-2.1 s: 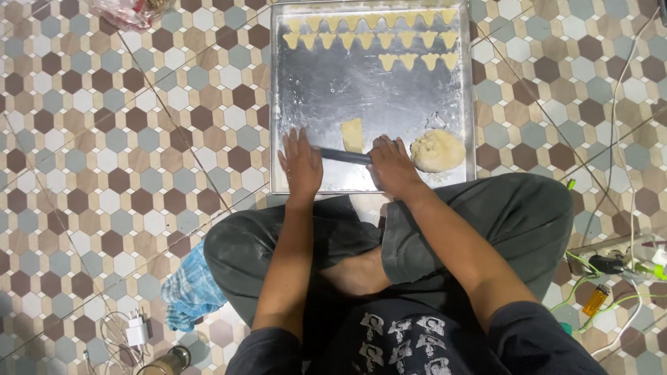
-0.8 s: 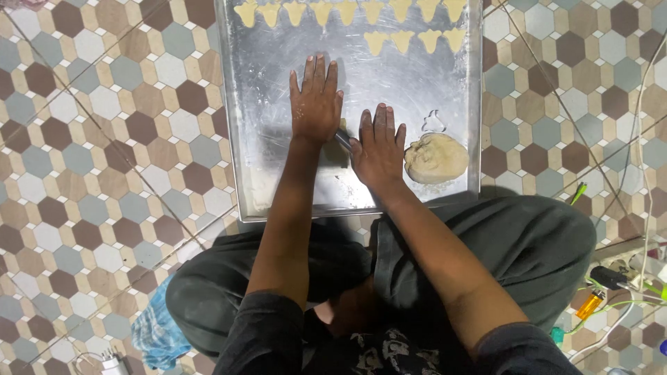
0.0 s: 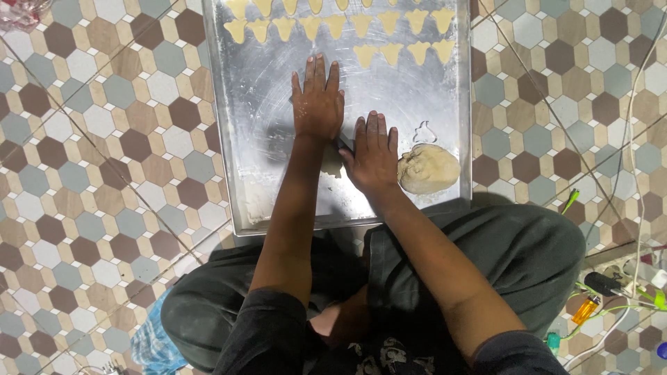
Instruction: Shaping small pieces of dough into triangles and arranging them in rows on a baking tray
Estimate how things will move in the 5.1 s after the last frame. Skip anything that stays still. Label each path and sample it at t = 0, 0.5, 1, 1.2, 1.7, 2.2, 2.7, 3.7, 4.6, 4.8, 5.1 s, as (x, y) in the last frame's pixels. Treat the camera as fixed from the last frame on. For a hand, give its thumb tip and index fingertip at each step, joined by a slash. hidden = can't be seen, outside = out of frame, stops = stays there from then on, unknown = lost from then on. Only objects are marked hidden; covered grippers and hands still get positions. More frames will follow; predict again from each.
dark gray rolling pin: (340, 143) (340, 142) (342, 140) (342, 140) (340, 142) (328, 155) (327, 164) (334, 162) (426, 135) (459, 112) (459, 102)
small flattened piece of dough: (332, 159) (332, 159) (332, 159) (332, 159) (332, 159) (332, 159) (332, 159) (332, 159) (332, 159) (358, 148) (358, 150)
square metal baking tray: (343, 106) (343, 106) (343, 106) (343, 106) (343, 106) (343, 106) (343, 106) (354, 100) (356, 93) stops
left hand: (340, 92)/(333, 62) (340, 84)/(331, 55) (342, 78)/(331, 54) (343, 80)/(331, 57) (332, 93)/(316, 68) (308, 134)/(293, 109) (307, 158)/(290, 137) (323, 208)/(323, 211) (350, 143)/(341, 118) (349, 123)/(348, 105) (354, 122)/(352, 120)
right hand: (341, 151)/(361, 119) (338, 151)/(359, 119) (341, 146)/(357, 120) (342, 146)/(354, 121) (337, 161)/(351, 126) (334, 166)/(356, 130) (339, 181)/(353, 146) (361, 175)/(368, 164) (431, 184)/(446, 178) (446, 171)/(452, 166) (443, 161)/(444, 160)

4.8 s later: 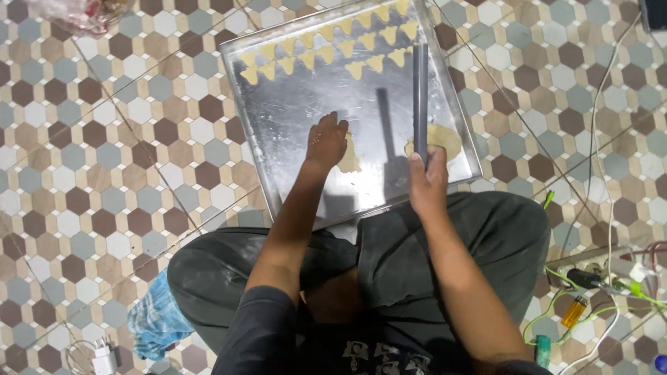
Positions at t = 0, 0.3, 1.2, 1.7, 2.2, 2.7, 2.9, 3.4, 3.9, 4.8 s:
dark gray rolling pin: (420, 107) (419, 98) (385, 110) (346, 160) (347, 154) (349, 144) (348, 143) (343, 153) (344, 164) (339, 154)
left hand: (342, 138)/(342, 124) (346, 135)/(344, 133) (318, 150)/(309, 141) (331, 160)/(320, 139) (332, 144)/(319, 125) (330, 122)/(323, 96) (329, 122)/(321, 93) (325, 151)/(313, 130) (326, 163)/(307, 145) (317, 143)/(303, 121)
right hand: (414, 155)/(421, 154) (411, 146)/(413, 148) (391, 150)/(400, 141) (364, 172)/(368, 156) (358, 140)/(371, 116) (359, 116)/(372, 91) (359, 114)/(372, 87) (356, 136)/(369, 110) (355, 140)/(367, 115) (346, 124)/(360, 96)

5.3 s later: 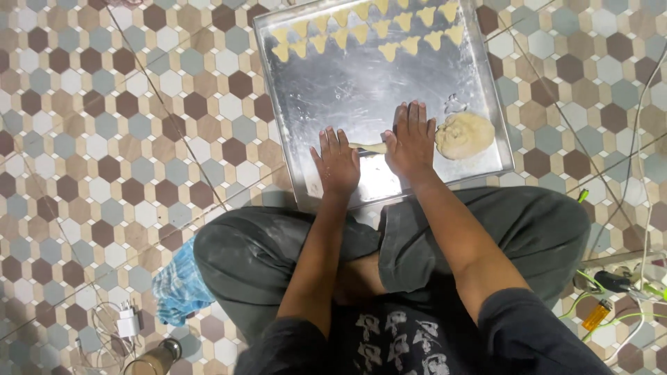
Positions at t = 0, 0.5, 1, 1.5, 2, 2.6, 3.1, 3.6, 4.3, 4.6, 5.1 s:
dark gray rolling pin: (372, 152) (374, 142) (375, 139) (377, 148) (377, 148) (377, 146) (377, 144) (378, 142) stops
left hand: (355, 151)/(339, 131) (351, 135)/(336, 115) (351, 135)/(338, 110) (352, 139)/(340, 118) (353, 141)/(341, 120) (352, 134)/(340, 113) (353, 130)/(340, 107) (352, 121)/(340, 98) (351, 110)/(338, 85) (351, 104)/(337, 80) (352, 115)/(339, 91)
right hand: (386, 131)/(404, 106) (390, 114)/(404, 89) (388, 117)/(405, 86) (376, 157)/(393, 104) (386, 158)/(394, 110) (387, 156)/(394, 108) (387, 152)/(395, 105) (383, 148)/(394, 101) (388, 121)/(399, 87) (391, 111)/(399, 81) (394, 120)/(406, 91)

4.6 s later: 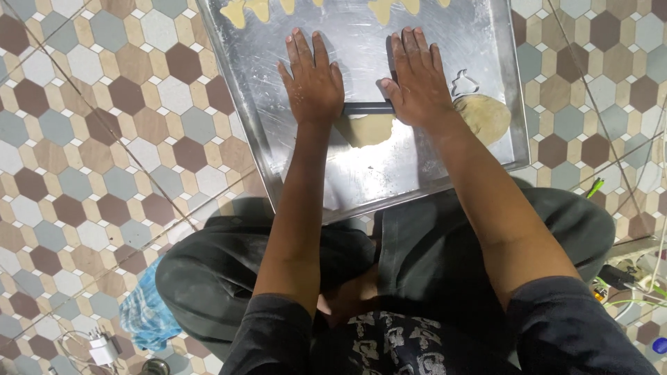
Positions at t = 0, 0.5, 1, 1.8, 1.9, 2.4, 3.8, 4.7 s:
dark gray rolling pin: (368, 107) (369, 114) (367, 114) (368, 105) (368, 103) (369, 96) (372, 138) (360, 119)
left hand: (334, 66)/(313, 34) (337, 83)/(318, 53) (337, 85)/(319, 55) (332, 65)/(311, 35) (332, 61)/(310, 31) (336, 55)/(320, 26) (359, 143)/(343, 112) (345, 94)/(326, 65)
right hand: (386, 79)/(397, 36) (391, 93)/(406, 51) (380, 101)/(412, 49) (391, 66)/(414, 26) (392, 61)/(415, 22) (396, 44)/(415, 11) (393, 144)/(402, 113) (376, 79)/(400, 38)

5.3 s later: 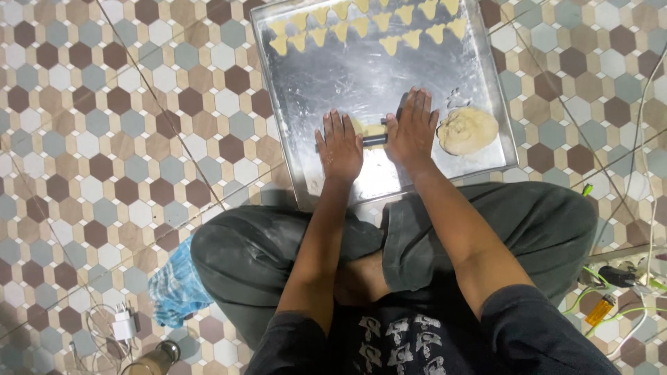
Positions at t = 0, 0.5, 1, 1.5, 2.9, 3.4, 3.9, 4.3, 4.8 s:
dark gray rolling pin: (373, 140) (373, 144) (376, 144) (376, 160) (374, 156) (366, 142) (355, 139) (357, 139) (365, 138)
left hand: (360, 136)/(344, 116) (361, 143)/(347, 121) (366, 155)/(351, 128) (361, 178)/(358, 155) (363, 167)/(362, 158) (347, 147)/(351, 141) (347, 141)/(341, 123) (350, 141)/(341, 120) (354, 173)/(352, 151)
right hand: (388, 114)/(412, 90) (383, 136)/(414, 103) (397, 125)/(425, 96) (367, 158)/(376, 133) (385, 117)/(405, 95) (362, 139)/(377, 109) (345, 122)/(359, 92) (344, 118)/(363, 90) (351, 125)/(367, 94)

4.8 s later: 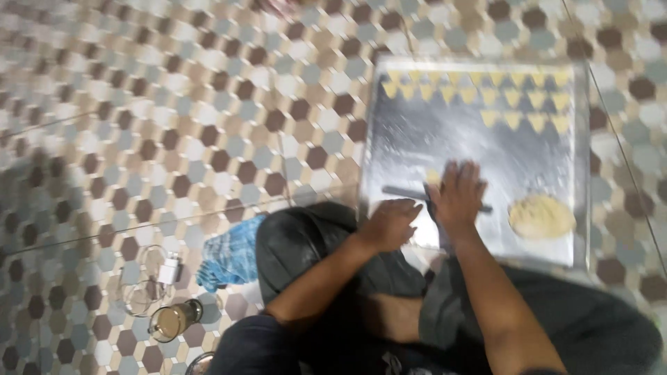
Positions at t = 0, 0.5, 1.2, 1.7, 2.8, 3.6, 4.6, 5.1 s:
dark gray rolling pin: (436, 199) (432, 181) (428, 191) (429, 182) (431, 174) (433, 161) (434, 175) (428, 182)
left hand: (414, 228)/(418, 206) (425, 248)/(420, 243) (421, 246)/(415, 238) (422, 248)/(417, 241) (423, 248)/(418, 239) (425, 245)/(422, 238) (425, 252)/(421, 243) (423, 252)/(419, 243)
right hand: (426, 182)/(452, 159) (425, 159)/(458, 135) (420, 172)/(449, 146) (425, 151)/(460, 129) (434, 136)/(471, 120) (456, 129)/(494, 113) (442, 186)/(454, 168) (442, 164)/(465, 144)

